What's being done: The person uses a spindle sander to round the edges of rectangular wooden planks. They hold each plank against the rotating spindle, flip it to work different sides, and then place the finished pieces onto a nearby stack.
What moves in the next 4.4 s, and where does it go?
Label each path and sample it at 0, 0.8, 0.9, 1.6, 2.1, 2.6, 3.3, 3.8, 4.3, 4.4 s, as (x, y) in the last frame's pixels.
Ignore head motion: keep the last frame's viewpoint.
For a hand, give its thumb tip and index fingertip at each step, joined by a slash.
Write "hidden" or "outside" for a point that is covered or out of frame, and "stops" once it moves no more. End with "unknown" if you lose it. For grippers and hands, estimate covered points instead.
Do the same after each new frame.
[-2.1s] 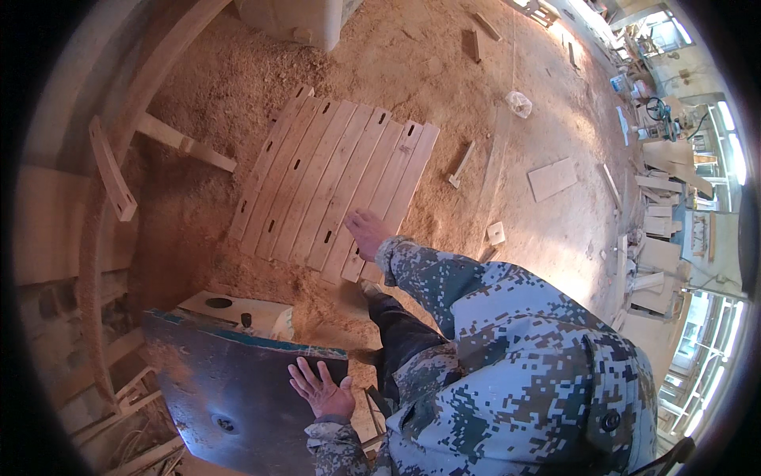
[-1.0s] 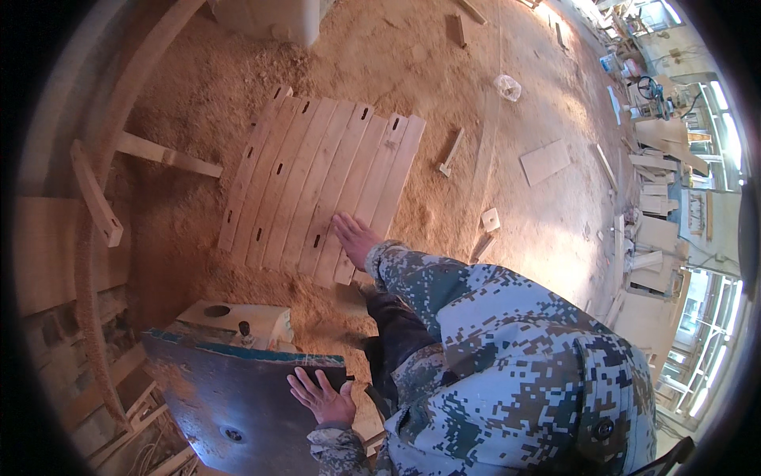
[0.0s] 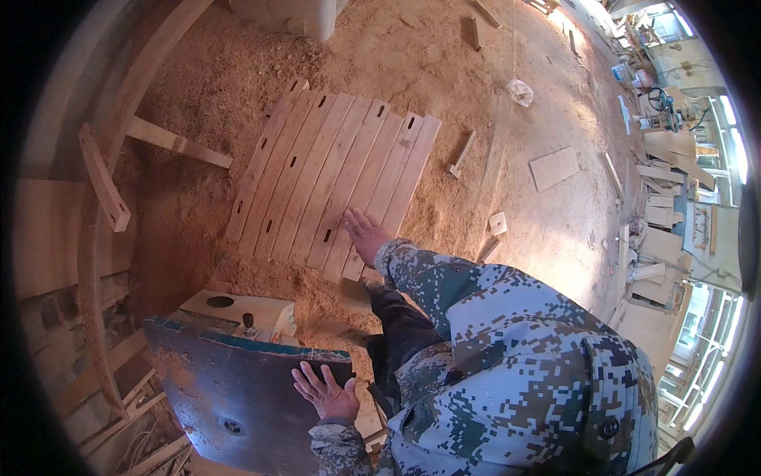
slotted wooden plank: hidden hidden hidden hidden hidden hidden (400, 467) (393, 469) (395, 458) (389, 450)
left hand: (353, 380)/(323, 364) (359, 382)/(331, 368) (360, 383)/(333, 370) (380, 389)/(352, 376) (365, 367)/(335, 353) (344, 346)/(321, 333) (441, 420)/(453, 432) (426, 435)/(427, 441) (393, 418)/(397, 418) (391, 414)/(382, 411)
right hand: (361, 246)/(348, 222) (346, 240)/(335, 226) (338, 238)/(333, 226) (314, 221)/(289, 190) (348, 275)/(334, 256) (417, 286)/(415, 278) (343, 203)/(348, 201) (389, 205)/(388, 200) (378, 235)/(376, 232) (379, 262)/(370, 261)

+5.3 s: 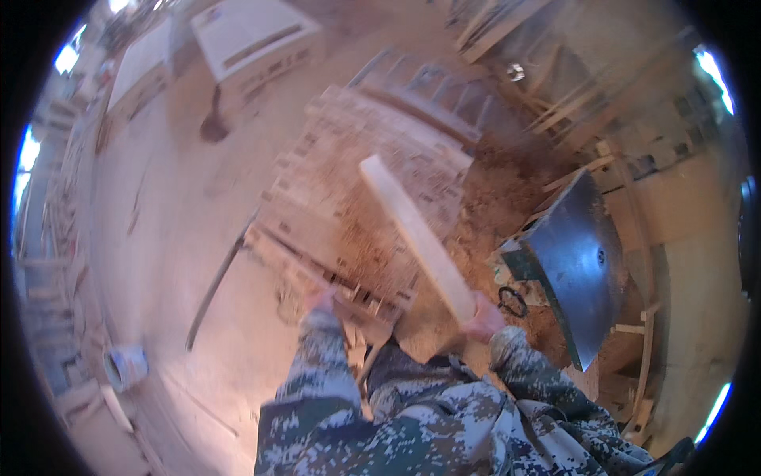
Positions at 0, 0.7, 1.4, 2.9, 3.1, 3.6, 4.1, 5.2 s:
slotted wooden plank: (419, 238) (473, 244) (575, 268) (591, 257) (595, 248) (595, 234) (592, 227) (594, 225)
slotted wooden plank: (314, 282) (371, 223) hidden hidden hidden hidden hidden hidden
left hand: (334, 286)/(326, 282) (425, 222)/(398, 209) (526, 266)/(520, 250) (582, 285)/(581, 283) (583, 285)/(581, 280) (581, 280)/(581, 274) (573, 270)/(574, 266) (571, 270)/(576, 267)
right hand: (460, 326)/(468, 297) (485, 345)/(506, 308) (520, 314)/(547, 307) (537, 330)/(564, 317) (542, 328)/(566, 316) (541, 319)/(564, 310) (529, 319)/(554, 307) (542, 314)/(560, 304)

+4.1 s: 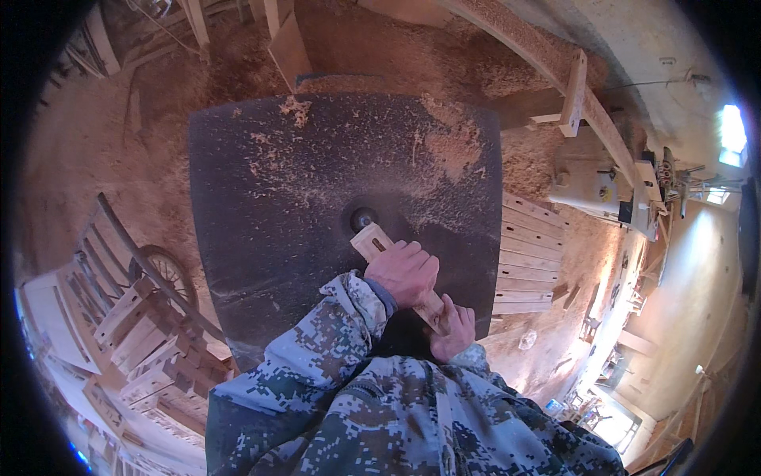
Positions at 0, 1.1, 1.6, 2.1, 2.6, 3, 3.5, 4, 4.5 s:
slotted wooden plank: (404, 277) (413, 269) (394, 285) (408, 308) (395, 295) (397, 289) (384, 278) (367, 263) (350, 255)
left hand: (430, 276)/(427, 272) (429, 272)/(431, 264) (405, 280)/(414, 267) (317, 243)/(303, 222) (295, 214)/(279, 202) (299, 208)/(287, 194) (287, 191)/(262, 181) (254, 183)/(224, 175) (196, 186)/(176, 182)
right hand: (430, 330)/(445, 296) (437, 324)/(448, 294) (422, 329)/(434, 298) (464, 362)/(476, 342) (463, 352)/(473, 330) (463, 346)/(475, 327) (460, 339)/(468, 315) (457, 321)/(464, 293) (446, 287)/(458, 256)

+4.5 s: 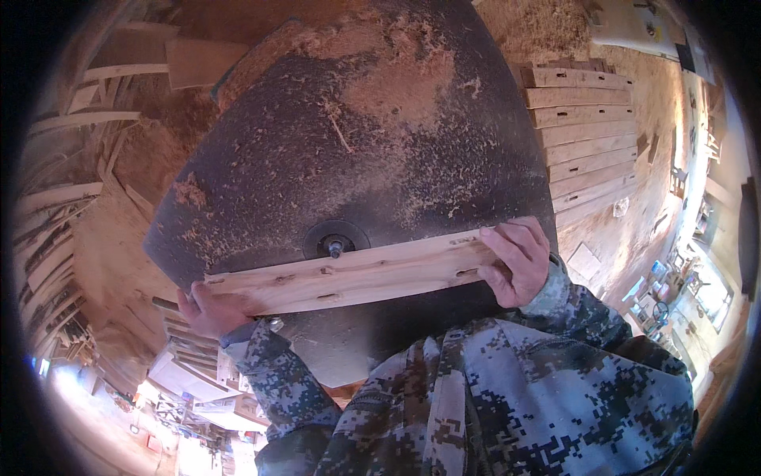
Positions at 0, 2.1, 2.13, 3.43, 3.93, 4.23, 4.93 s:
slotted wooden plank: (351, 277) (327, 305) (326, 304) outside (536, 273) (490, 267) (488, 220)
left hand: (193, 284)/(182, 283) (227, 360)/(224, 357) (228, 360)/(224, 357) unknown
right hand: (485, 266)/(486, 231) (404, 244)/(369, 228) (404, 243)/(369, 227) outside (619, 267)/(612, 235) (556, 291)/(559, 267) (569, 260)/(577, 238)

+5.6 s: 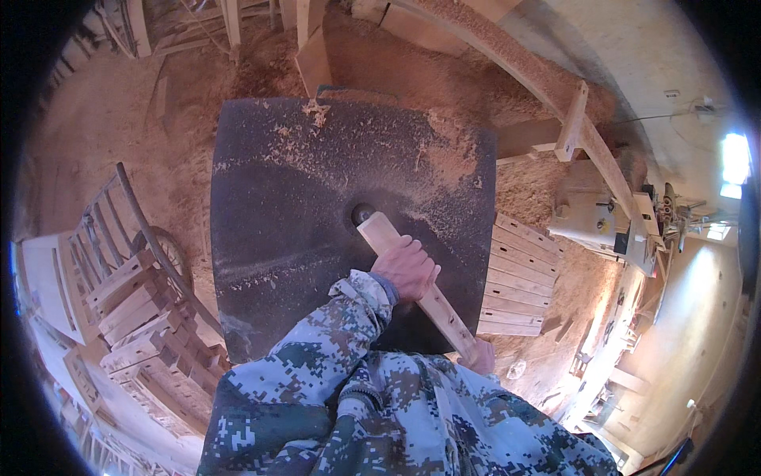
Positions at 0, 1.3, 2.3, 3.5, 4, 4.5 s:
slotted wooden plank: (420, 286) (421, 283) (432, 271) (430, 270) (417, 273) (408, 293)
left hand: (437, 270)/(421, 272) (434, 264)/(422, 266) (446, 264)/(437, 261) (441, 265)/(438, 260) (431, 265)/(424, 265) (394, 272)/(394, 257)
right hand: (459, 360)/(470, 343) (460, 348)/(471, 325) (464, 341)/(475, 315) (461, 334)/(473, 306) (456, 335)/(462, 310) (454, 348)/(466, 321)

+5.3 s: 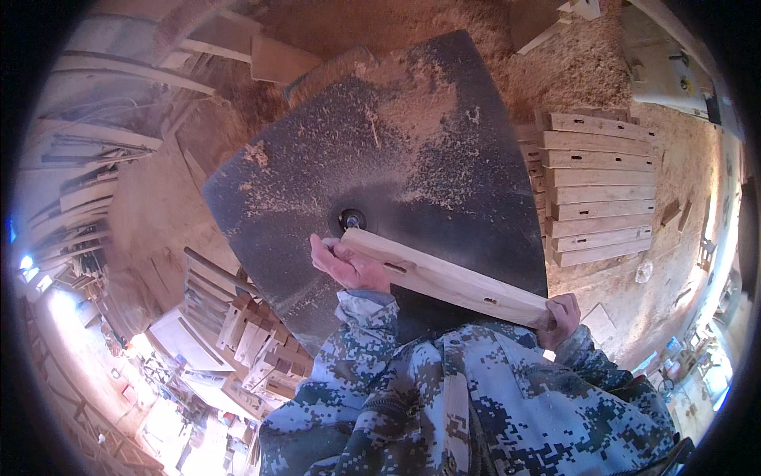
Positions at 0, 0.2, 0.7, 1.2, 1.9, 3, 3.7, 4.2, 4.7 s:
slotted wooden plank: (446, 280) (443, 278) (408, 262) (326, 245) (319, 260) (439, 285) (433, 274) (425, 262) (428, 258)
left hand: (337, 250)/(311, 236) (331, 249)/(305, 235) (278, 234)/(257, 226) (214, 243)/(215, 237) (230, 259)/(226, 260) (340, 249)/(328, 235) (312, 242)/(294, 230) (302, 245)/(287, 234) (299, 247)/(286, 240)
right hand: (542, 323)/(549, 304) (539, 322)/(546, 300) (528, 284)/(532, 264) (424, 241)/(408, 215) (403, 280)/(393, 260) (540, 322)/(545, 317) (541, 302)/(546, 297) (550, 278)/(555, 275) (552, 267)/(558, 263)

